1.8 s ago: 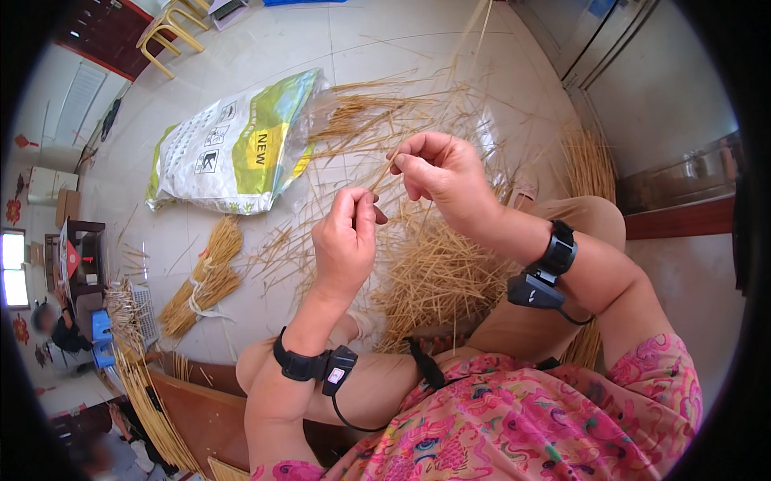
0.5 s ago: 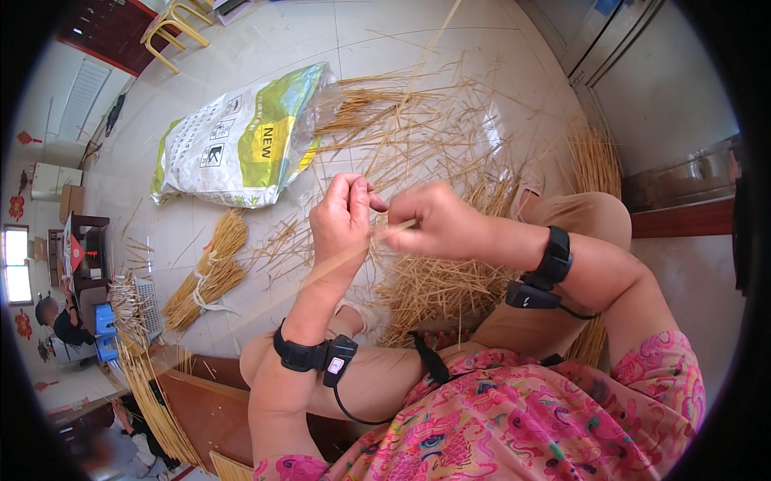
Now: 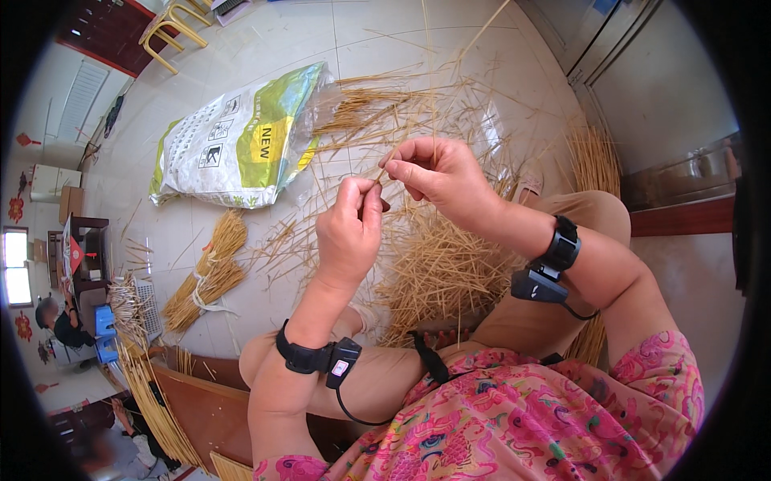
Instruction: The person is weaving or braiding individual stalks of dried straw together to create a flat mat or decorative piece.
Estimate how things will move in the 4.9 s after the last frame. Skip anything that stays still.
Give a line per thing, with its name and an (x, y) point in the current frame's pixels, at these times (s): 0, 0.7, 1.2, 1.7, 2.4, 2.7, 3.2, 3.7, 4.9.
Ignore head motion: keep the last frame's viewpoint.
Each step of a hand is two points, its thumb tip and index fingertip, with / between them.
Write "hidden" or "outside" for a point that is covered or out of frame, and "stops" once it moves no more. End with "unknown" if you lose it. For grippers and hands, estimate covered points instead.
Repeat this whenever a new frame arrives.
long dried straw stalk: (455, 66) (454, 76) (432, 115) (420, 75) (420, 78) (430, 79) (417, 77) (429, 77) (415, 94)
long dried straw stalk: (430, 66) (401, 81) (381, 92) (391, 83) (405, 72) (411, 67) (393, 77) (406, 70) hidden
right hand: (391, 166)/(390, 170) (398, 168)/(395, 168) (397, 184)/(397, 180) (387, 176)/(387, 172) (385, 181)/(388, 180) (392, 178)/(389, 179) (390, 188)/(389, 187) (389, 181)/(389, 182) (384, 172)/(392, 173)

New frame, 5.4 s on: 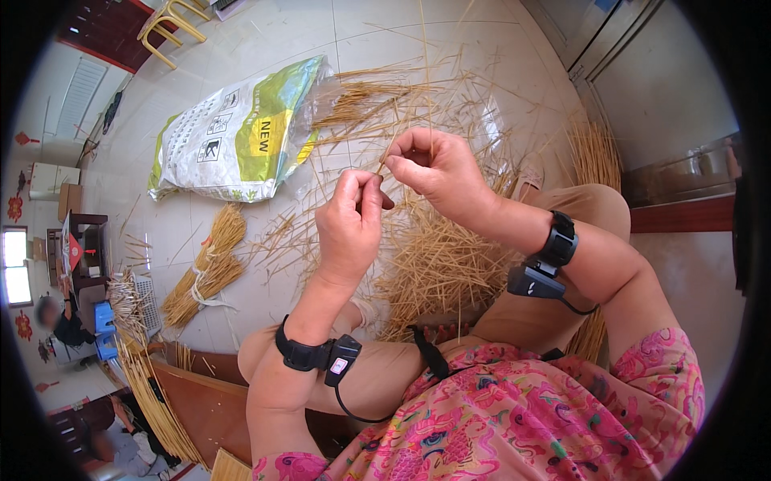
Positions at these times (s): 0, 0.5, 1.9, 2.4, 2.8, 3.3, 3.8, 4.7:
long dried straw stalk: (434, 72) (439, 70) (431, 73) (423, 82) (445, 79) (430, 65) (699, 147) (671, 323)
long dried straw stalk: (426, 66) (437, 54) hidden hidden (555, 16) (477, 72) (708, 111) (703, 249)
left hand: (375, 179)/(375, 182) (379, 182)/(380, 184) (379, 184)/(383, 189) (370, 177)/(375, 179) (366, 192)/(363, 183) (380, 175)/(371, 158) (367, 187)/(356, 149) (367, 198)/(361, 170)
right hand: (392, 163)/(391, 163) (394, 164)/(393, 164) (392, 173)/(390, 177) (382, 173)/(379, 172) (502, 12)/(494, 13) (427, 72)/(415, 72) (700, 141)/(702, 141) (673, 322)/(674, 318)

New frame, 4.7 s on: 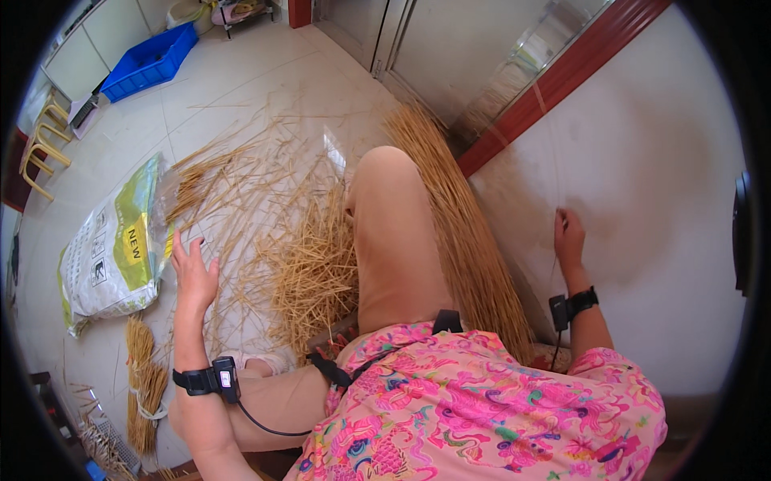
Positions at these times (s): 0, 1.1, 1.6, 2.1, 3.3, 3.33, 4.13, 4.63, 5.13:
long dried straw stalk: (551, 138) hidden (342, 28) (181, 167) (199, 183) (199, 183) (203, 170) (184, 201) (187, 199)
left hand: (212, 262)/(198, 241) (222, 284)/(213, 261) (226, 263)/(214, 237) (220, 250)/(227, 237) (214, 250)/(221, 252) (215, 250)/(222, 253) (223, 251)/(233, 249) (206, 246)/(217, 247) (207, 246)/(219, 248)
right hand: (560, 214)/(560, 211) (524, 252)/(529, 250) (355, 54)/(340, 61) (192, 185)/(177, 202) (200, 202)/(203, 221) (200, 202)/(203, 220) (198, 176)/(198, 195) (205, 234)/(209, 238) (207, 235)/(209, 237)

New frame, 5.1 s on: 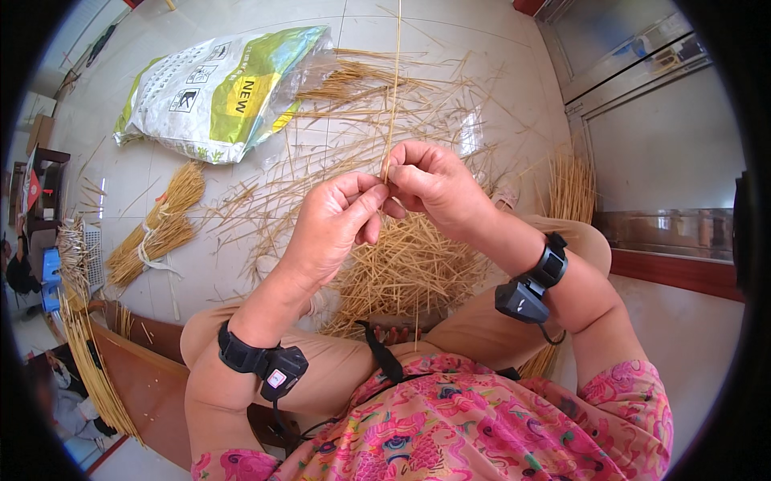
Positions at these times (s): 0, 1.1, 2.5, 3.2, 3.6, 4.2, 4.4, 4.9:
long dried straw stalk: (393, 114) (315, 120) (339, 134) (400, 104) (413, 97) (406, 98) (412, 96) (379, 106)
left hand: (383, 187)/(392, 197) (341, 158)/(351, 154) (344, 160)/(359, 156) (387, 191)/(390, 186) (377, 187)/(377, 181) (382, 188)/(382, 185) (385, 187)/(385, 186) (374, 178)/(377, 174)
right hand: (391, 174)/(391, 178) (376, 179)/(376, 187) (398, 214)/(403, 203) (396, 137)/(390, 143) (407, 125)/(399, 127) (408, 124)/(404, 120) (410, 125)/(408, 126) (404, 174)/(404, 161)

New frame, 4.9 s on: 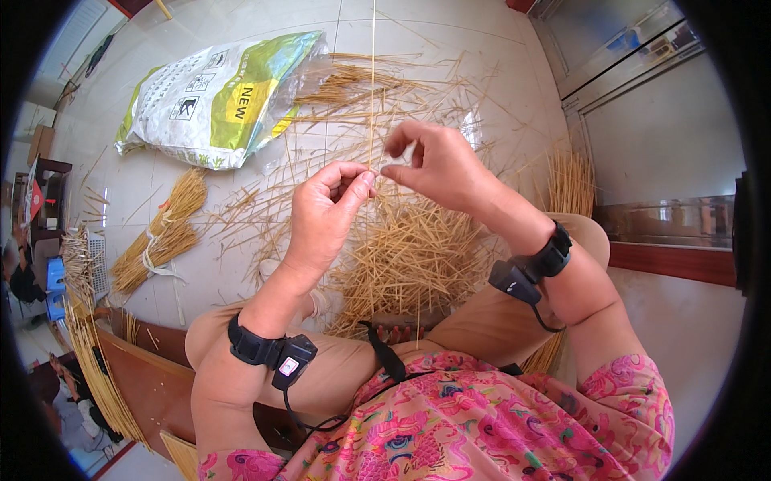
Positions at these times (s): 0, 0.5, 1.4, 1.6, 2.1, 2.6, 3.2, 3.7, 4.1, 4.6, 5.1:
long dried straw stalk: (372, 108) (401, 98) (360, 104) (383, 99) (404, 96) (379, 99) (398, 96) (389, 95) (401, 93) (405, 92) (380, 94)
left hand: (370, 178)/(372, 174) (380, 191)/(380, 187) (364, 172)/(370, 169) (374, 182)/(382, 178) (383, 188)/(392, 187) (375, 180)/(387, 178) (380, 185)/(387, 183) (378, 183)/(386, 184) (380, 186)/(388, 187) (380, 185)/(389, 185) (374, 171)/(380, 173)
right hand: (400, 173)/(400, 161) (398, 125)/(399, 127) (381, 165)/(382, 159) (384, 136)/(381, 139) (395, 129)/(396, 139) (389, 147)/(394, 157) (394, 142)/(391, 148) (390, 146)/(387, 152) (393, 141)/(390, 146) (396, 144)/(394, 151) (380, 149)/(377, 155)

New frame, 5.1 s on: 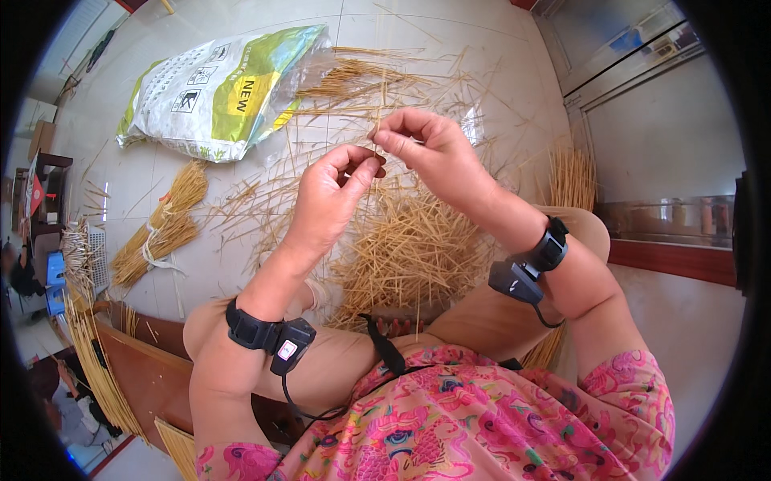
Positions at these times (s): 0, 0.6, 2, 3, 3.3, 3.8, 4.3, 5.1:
long dried straw stalk: (383, 84) (510, 44) hidden hidden hidden hidden hidden hidden
long dried straw stalk: hidden hidden hidden (333, 166) (337, 170) (344, 146) (278, 170) (411, 106)
left hand: (376, 161)/(382, 163) (370, 203)/(363, 178) (309, 231)/(308, 224) (274, 190)/(274, 185) (276, 194)/(279, 192) (265, 179)/(271, 171) (148, 195)/(148, 187) (370, 157)/(377, 151)
right hand: (382, 138)/(379, 145) (525, 41)/(519, 41) (631, 202)/(625, 195) (435, 205)/(434, 187) (437, 203)/(440, 188) (430, 202)/(429, 187) (424, 191)/(426, 178) (389, 134)/(392, 140)

